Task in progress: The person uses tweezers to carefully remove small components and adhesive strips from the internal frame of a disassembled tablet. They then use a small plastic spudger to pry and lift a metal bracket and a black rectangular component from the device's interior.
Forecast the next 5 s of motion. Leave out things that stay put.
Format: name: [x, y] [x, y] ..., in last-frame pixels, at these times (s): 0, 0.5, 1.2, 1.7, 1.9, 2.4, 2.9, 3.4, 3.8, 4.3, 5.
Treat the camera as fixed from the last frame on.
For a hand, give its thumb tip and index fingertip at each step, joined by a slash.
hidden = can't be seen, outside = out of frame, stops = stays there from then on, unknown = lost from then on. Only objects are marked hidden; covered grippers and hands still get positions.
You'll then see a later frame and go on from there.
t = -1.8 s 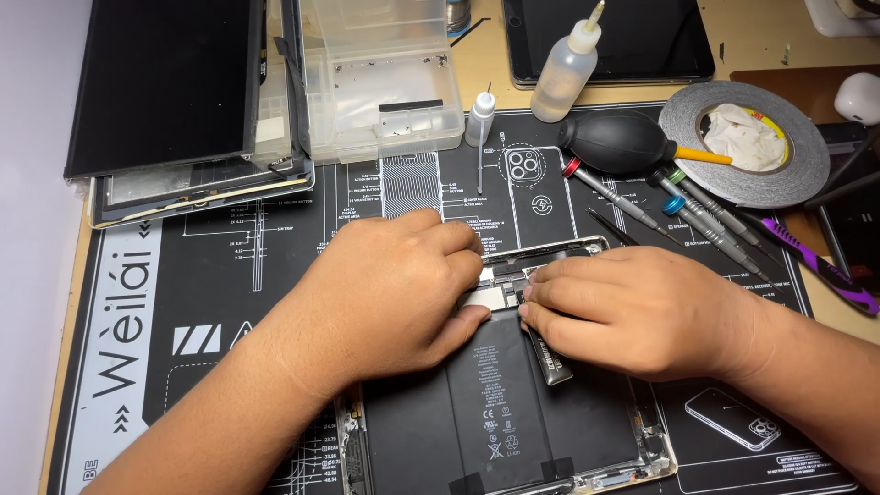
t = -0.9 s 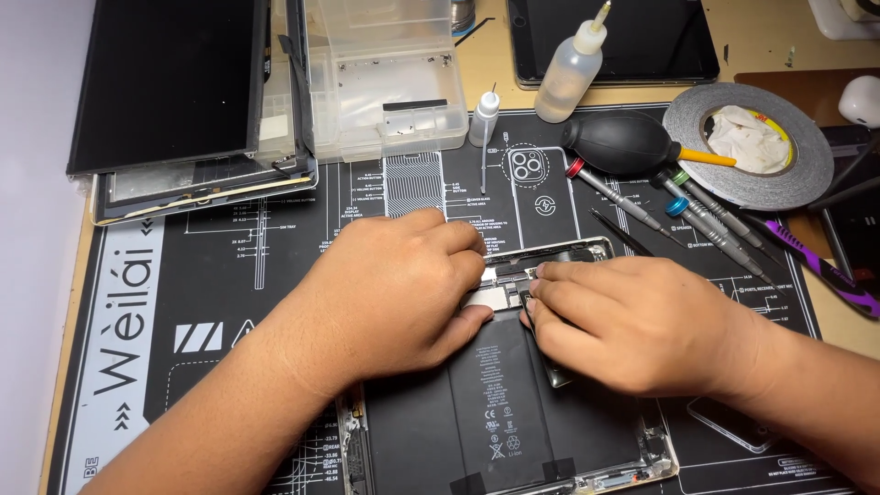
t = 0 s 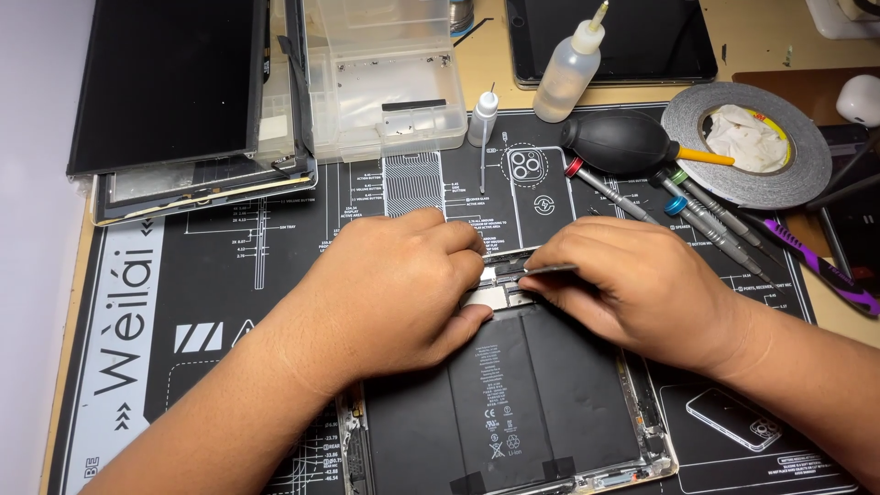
flat black metal pry tool: [547, 271] [548, 344] [546, 307] [552, 271] [550, 294] [547, 355] [539, 361] [533, 364] [535, 364] [550, 356] [554, 282]
right hand: [523, 287]/[534, 272] [538, 304]/[542, 301] [550, 300]/[532, 287] [532, 288]/[530, 274] [557, 293]/[533, 283] [545, 319]/[530, 300] [544, 377]/[524, 295] [532, 390]/[522, 291] [531, 391]/[522, 291] [573, 336]/[528, 289] [550, 282]/[538, 278]

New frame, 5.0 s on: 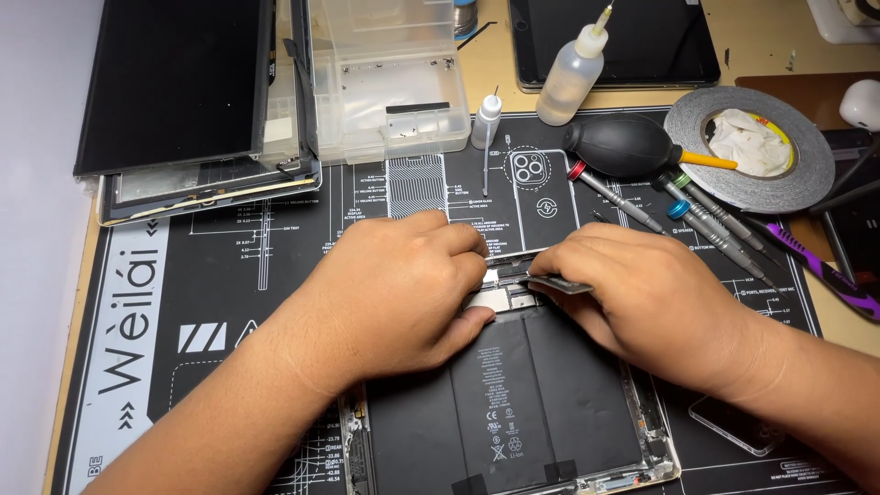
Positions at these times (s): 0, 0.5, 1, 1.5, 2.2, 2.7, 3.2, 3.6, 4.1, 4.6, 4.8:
flat black metal pry tool: [557, 285] [557, 292] [544, 357] [536, 361] [552, 336] [596, 239] [607, 253] [549, 257] [550, 273] [540, 268] [539, 268]
left hand: [488, 315]/[454, 287] [488, 313]/[454, 288] [489, 313]/[453, 288] [489, 313]/[456, 286] [492, 312]/[460, 282] [488, 307]/[462, 286] [485, 310]/[467, 288] [486, 310]/[471, 288] [484, 307]/[463, 291] [490, 292]/[470, 295] [488, 285]/[468, 294]
right hand: [552, 284]/[541, 280] [546, 289]/[538, 282] [548, 327]/[532, 302] [540, 377]/[524, 294] [546, 339]/[531, 287] [579, 241]/[551, 227] [578, 249]/[559, 252] [541, 258]/[502, 236] [520, 273]/[499, 269] [525, 278]/[520, 281] [527, 269]/[518, 278]

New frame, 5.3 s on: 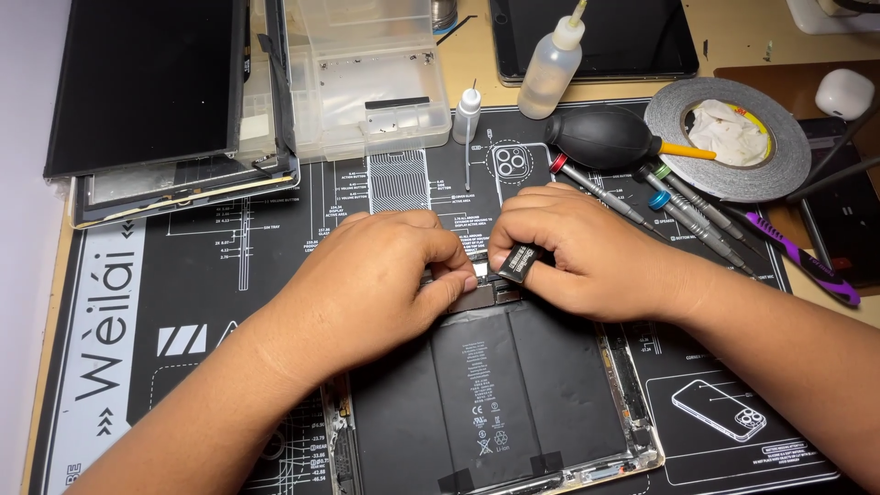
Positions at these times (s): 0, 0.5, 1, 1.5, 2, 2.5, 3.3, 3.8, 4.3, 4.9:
flat black metal pry tool: [520, 261] [528, 252] [542, 242] [546, 238] [546, 234] [553, 230] [530, 286] [566, 241] [555, 245] [544, 257]
long logic board with metal shields: [467, 297] [467, 297] [470, 296] [472, 293] [468, 273] [444, 266] [406, 219] [415, 218] [415, 224] [452, 223]
left hand: [470, 281]/[453, 287] [470, 281]/[453, 289] [472, 290]/[454, 291] [470, 285]/[459, 286] [470, 264]/[470, 268] [460, 225]/[471, 219] [417, 234]/[424, 193] [431, 242]/[445, 192] [434, 246]/[430, 227] [524, 406]/[454, 324]
right hand: [519, 261]/[499, 270] [512, 247]/[507, 258] [525, 246]/[525, 261] [528, 247]/[532, 261] [521, 236]/[528, 259] [519, 226]/[513, 248] [511, 267]/[540, 269] [544, 223]/[562, 237] [530, 230]/[556, 247] [533, 255]/[550, 250]

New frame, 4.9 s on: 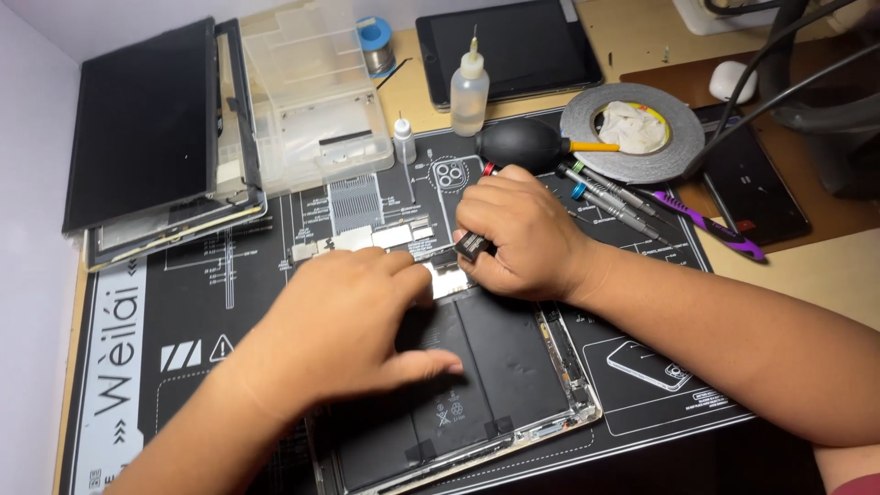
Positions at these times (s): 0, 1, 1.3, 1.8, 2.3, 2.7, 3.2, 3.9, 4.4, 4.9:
flat black metal pry tool: [473, 246] [467, 241] [466, 241] [480, 204] [481, 177] hidden hidden hidden [527, 241] hidden
opened tablet frame with battery: [443, 360] [443, 360] [443, 360] [443, 360] [443, 360] [435, 356] [433, 357] [427, 363] [428, 353] [437, 330]
small white needle-tip bottle: [404, 142] [404, 142] [404, 142] [404, 142] [404, 142] [404, 142] [404, 142] [401, 143] [440, 107] [426, 205]
left hand: [465, 372]/[403, 312] [468, 341]/[398, 305] [467, 341]/[406, 305] [407, 268]/[382, 263] [404, 263]/[384, 261] [400, 256]/[384, 256] [396, 263]/[385, 262] [371, 267]/[392, 255] [319, 296]/[389, 269] [347, 244]/[390, 235]
right hand: [464, 245]/[477, 239] [461, 251]/[479, 239] [461, 252]/[473, 239] [466, 232]/[485, 202] [501, 192]/[513, 194] [544, 242]/[547, 236] [500, 207]/[521, 214] [404, 153]/[402, 140] [430, 129]/[433, 108] [432, 224]/[414, 192]

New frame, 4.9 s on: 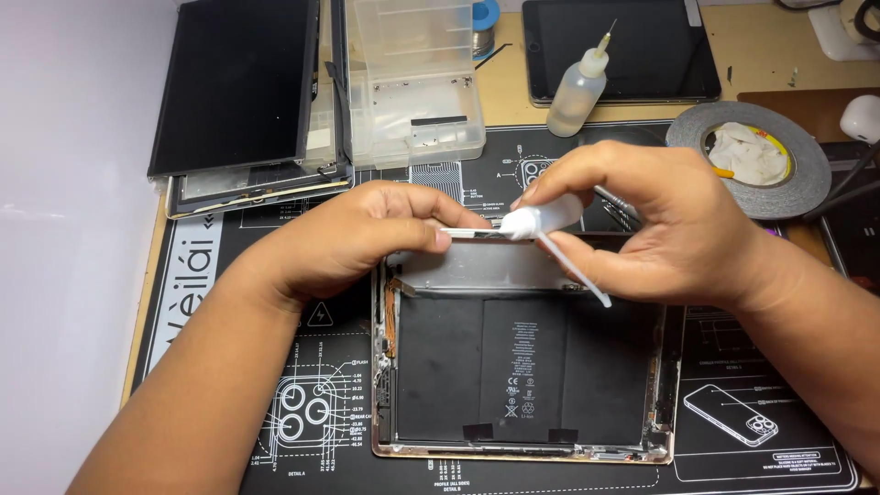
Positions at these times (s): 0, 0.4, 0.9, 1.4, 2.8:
small white needle-tip bottle: [545, 216] [521, 243] [511, 259] [521, 249] [557, 245]
left hand: [447, 242]/[485, 236] [449, 211]/[482, 234] [453, 212]/[489, 241] [455, 212]/[490, 235] [468, 214]/[492, 239]
right hand: [546, 236]/[536, 200] [522, 257]/[504, 226] [519, 261]/[493, 244] [536, 270]/[494, 254] [570, 265]/[526, 255]

